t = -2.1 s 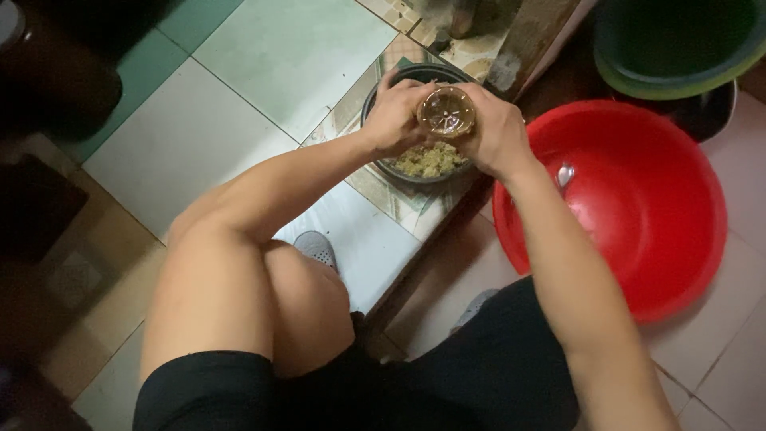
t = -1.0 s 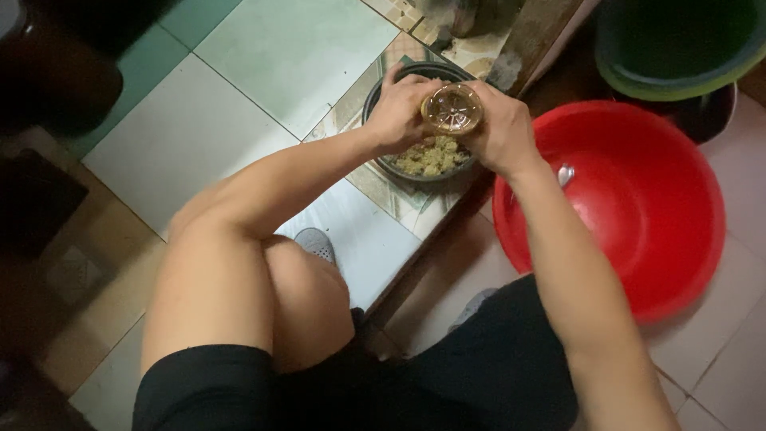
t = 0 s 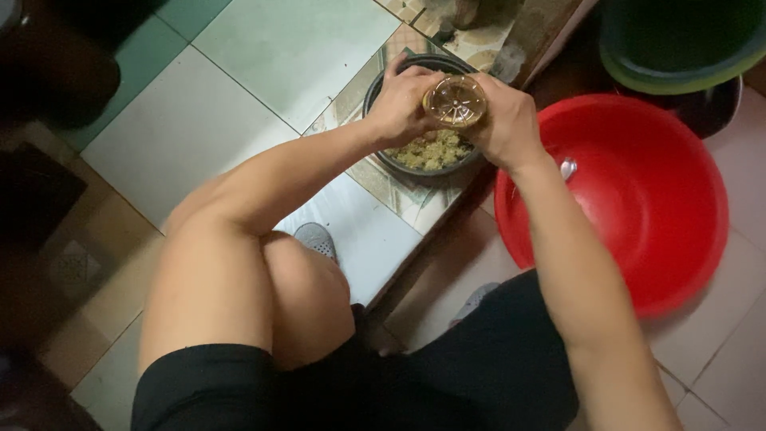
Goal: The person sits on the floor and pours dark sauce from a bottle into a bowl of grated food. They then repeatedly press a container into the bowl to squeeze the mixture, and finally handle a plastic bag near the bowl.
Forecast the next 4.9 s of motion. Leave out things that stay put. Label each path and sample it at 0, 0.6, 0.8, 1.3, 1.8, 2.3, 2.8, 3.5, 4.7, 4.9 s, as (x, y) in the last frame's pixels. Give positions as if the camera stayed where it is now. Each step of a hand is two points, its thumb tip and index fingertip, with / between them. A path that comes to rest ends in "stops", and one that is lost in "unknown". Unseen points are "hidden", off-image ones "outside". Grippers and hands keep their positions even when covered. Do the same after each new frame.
right hand: (455, 110)/(459, 83) (448, 115)/(455, 75) (455, 114)/(456, 78) (450, 115)/(457, 81) (449, 111)/(457, 82) (452, 110)/(459, 82) (454, 108)/(462, 83) (439, 119)/(457, 71) (447, 109)/(462, 82) (448, 110)/(462, 81)

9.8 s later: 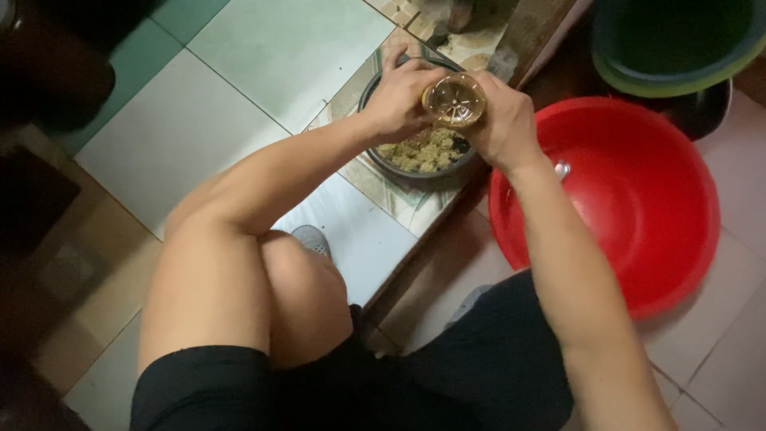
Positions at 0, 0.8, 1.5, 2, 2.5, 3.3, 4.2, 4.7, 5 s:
clear plastic bottle of amber sauce: (454, 102) (452, 102) (447, 117) (453, 106) (457, 98) stops
right hand: (447, 107)/(456, 79) (449, 107)/(454, 79) (454, 124)/(451, 86) (447, 115)/(454, 86) (450, 108)/(457, 81) (440, 110)/(456, 79) (447, 110)/(459, 80) stops

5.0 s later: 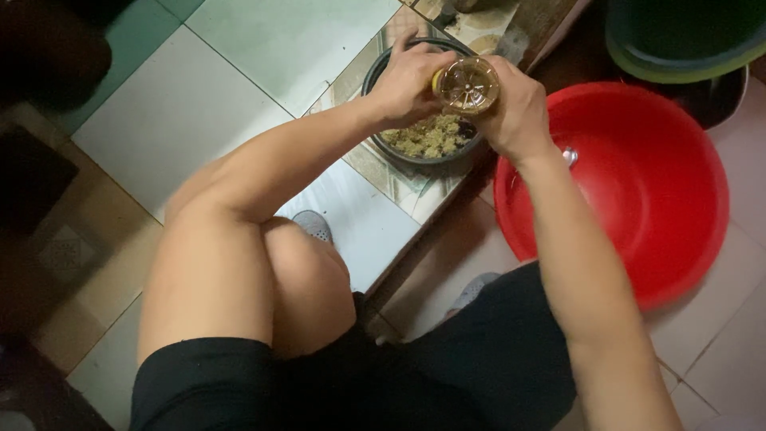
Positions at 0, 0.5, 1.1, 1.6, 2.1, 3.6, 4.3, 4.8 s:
right hand: (462, 93)/(470, 65) (450, 99)/(465, 61) (440, 102)/(465, 53) (440, 102)/(470, 53) (448, 92)/(466, 54) (436, 103)/(464, 52) (447, 86)/(466, 51) (448, 89)/(465, 51)

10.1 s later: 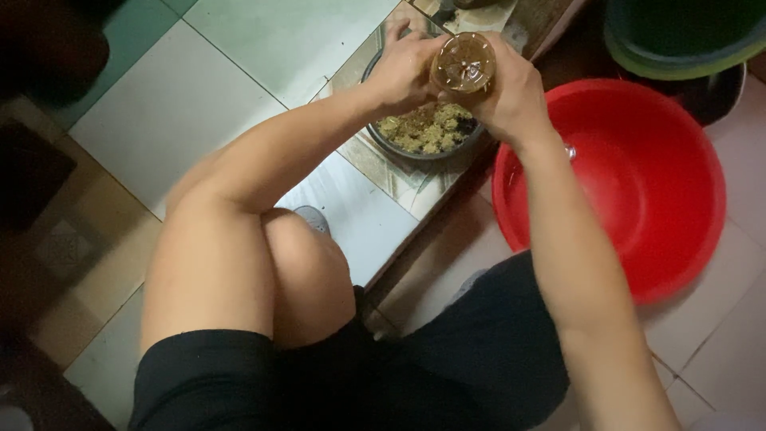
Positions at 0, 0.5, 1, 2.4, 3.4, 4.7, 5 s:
left hand: (456, 95)/(465, 45) (456, 97)/(465, 46) (457, 96)/(466, 45) (453, 94)/(462, 40) (452, 64)/(460, 9) outside (203, 323)/(187, 322)
right hand: (437, 92)/(466, 44) (443, 88)/(468, 39) (446, 80)/(467, 41) (442, 82)/(464, 40) (449, 73)/(468, 20) (348, 163)/(312, 144) (377, 121)/(368, 85)

